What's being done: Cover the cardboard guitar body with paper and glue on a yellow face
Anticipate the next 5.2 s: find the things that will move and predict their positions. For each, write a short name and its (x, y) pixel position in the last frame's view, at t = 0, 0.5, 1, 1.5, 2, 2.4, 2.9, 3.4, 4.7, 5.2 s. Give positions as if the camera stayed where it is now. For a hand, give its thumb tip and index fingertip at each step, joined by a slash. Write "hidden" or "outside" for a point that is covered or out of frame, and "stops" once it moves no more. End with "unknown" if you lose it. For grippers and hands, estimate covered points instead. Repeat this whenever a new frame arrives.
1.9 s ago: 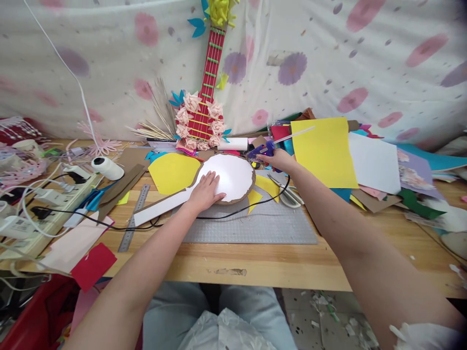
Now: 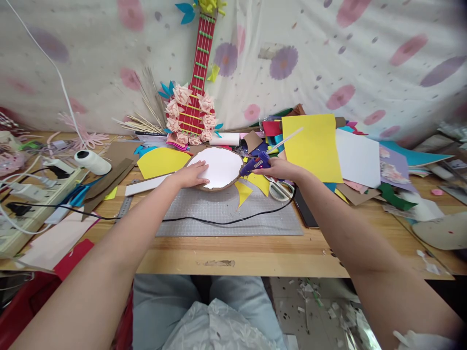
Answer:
blue hot glue gun: (257, 162) (241, 170) (224, 171) (218, 170) (229, 170) (231, 170) (249, 144) (211, 142) (219, 149) (240, 138)
right hand: (252, 172)/(264, 174) (237, 179)/(249, 179) (222, 183)/(234, 179) (215, 180)/(225, 181) (226, 181)/(237, 178) (229, 180)/(239, 182) (242, 151)/(250, 154) (205, 152)/(215, 153) (212, 160)/(220, 161) (232, 145)/(239, 148)

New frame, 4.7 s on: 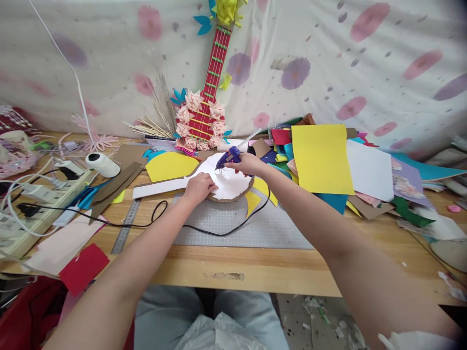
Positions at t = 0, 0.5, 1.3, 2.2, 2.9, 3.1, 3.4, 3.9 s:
blue hot glue gun: (230, 157) (251, 146) (256, 147) (276, 155) (278, 176) (277, 176) stops
left hand: (217, 186)/(214, 187) (215, 187)/(214, 188) (214, 187)/(214, 189) (209, 181)/(212, 182) (168, 178)/(170, 176) (165, 177)/(167, 175) (152, 174)/(149, 170) unknown
right hand: (223, 167)/(230, 168) (243, 152)/(250, 155) (249, 155)/(256, 156) (269, 159)/(271, 168) (271, 178)/(272, 182) (270, 179)/(272, 182) (268, 178)/(275, 181) (271, 184)/(283, 183)

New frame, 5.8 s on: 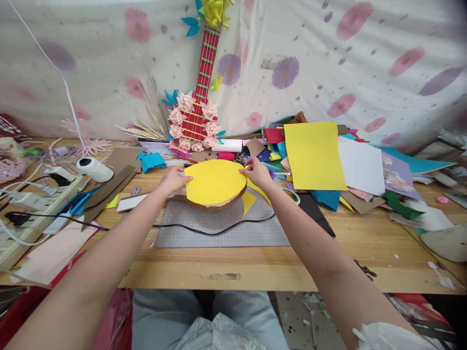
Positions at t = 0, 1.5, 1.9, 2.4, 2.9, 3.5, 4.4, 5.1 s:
left hand: (192, 178)/(183, 172) (205, 178)/(201, 168) (218, 187)/(211, 173) unknown

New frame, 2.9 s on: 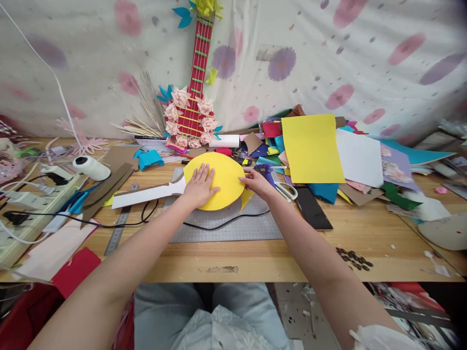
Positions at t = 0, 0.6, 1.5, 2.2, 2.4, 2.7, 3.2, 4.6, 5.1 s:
left hand: (219, 187)/(214, 170) (232, 194)/(223, 174) (234, 196)/(224, 173) (233, 196)/(223, 174) (228, 189)/(223, 171) (221, 198)/(223, 181) (224, 211)/(225, 189) stops
right hand: (238, 180)/(239, 172) (232, 171)/(230, 158) (207, 163)/(206, 155) (195, 165)/(190, 158) (209, 162)/(206, 154) (221, 186)/(218, 170) (227, 209)/(219, 187) (238, 174)/(244, 164) (243, 178)/(242, 179)

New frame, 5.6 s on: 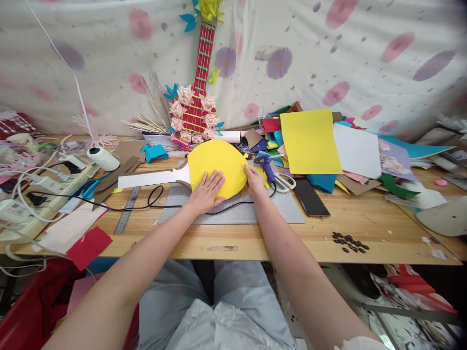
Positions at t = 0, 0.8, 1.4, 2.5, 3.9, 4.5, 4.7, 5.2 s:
left hand: (224, 198)/(226, 179) (225, 196)/(225, 176) (226, 188)/(222, 170) unknown
right hand: (244, 164)/(241, 167) (221, 168)/(221, 157) (220, 168)/(221, 157) (216, 171)/(215, 161) (209, 151)/(210, 142) (220, 162)/(225, 151) (222, 164)/(225, 154) (223, 168)/(228, 157)

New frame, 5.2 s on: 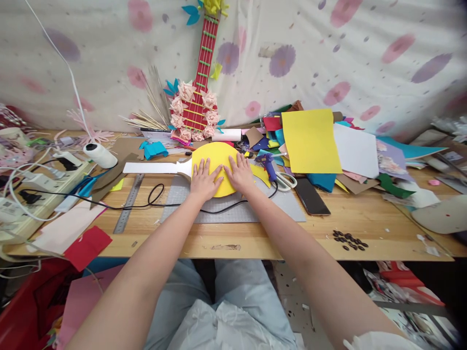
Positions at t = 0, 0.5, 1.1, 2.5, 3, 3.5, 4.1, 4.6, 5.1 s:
white-covered cardboard guitar body: (198, 171) (201, 171) (199, 173) hidden (171, 162) (182, 167) (180, 170) stops
yellow oval paper: (219, 169) (218, 168) (218, 167) hidden (168, 136) (176, 146) (174, 150) stops
white-handled scissors: (284, 179) (284, 179) (284, 179) (284, 179) (284, 179) (284, 179) (283, 179) (290, 169) (298, 183)
left hand: (222, 178)/(221, 166) (196, 162)/(202, 155) (189, 184)/(192, 170) unknown
right hand: (225, 167)/(230, 156) (226, 166)/(230, 156) (275, 167)/(278, 176) (259, 175)/(259, 174) (227, 179)/(226, 180) (221, 184)/(220, 186) (283, 181)/(285, 178) (290, 172)/(298, 175) (302, 187)/(305, 194)

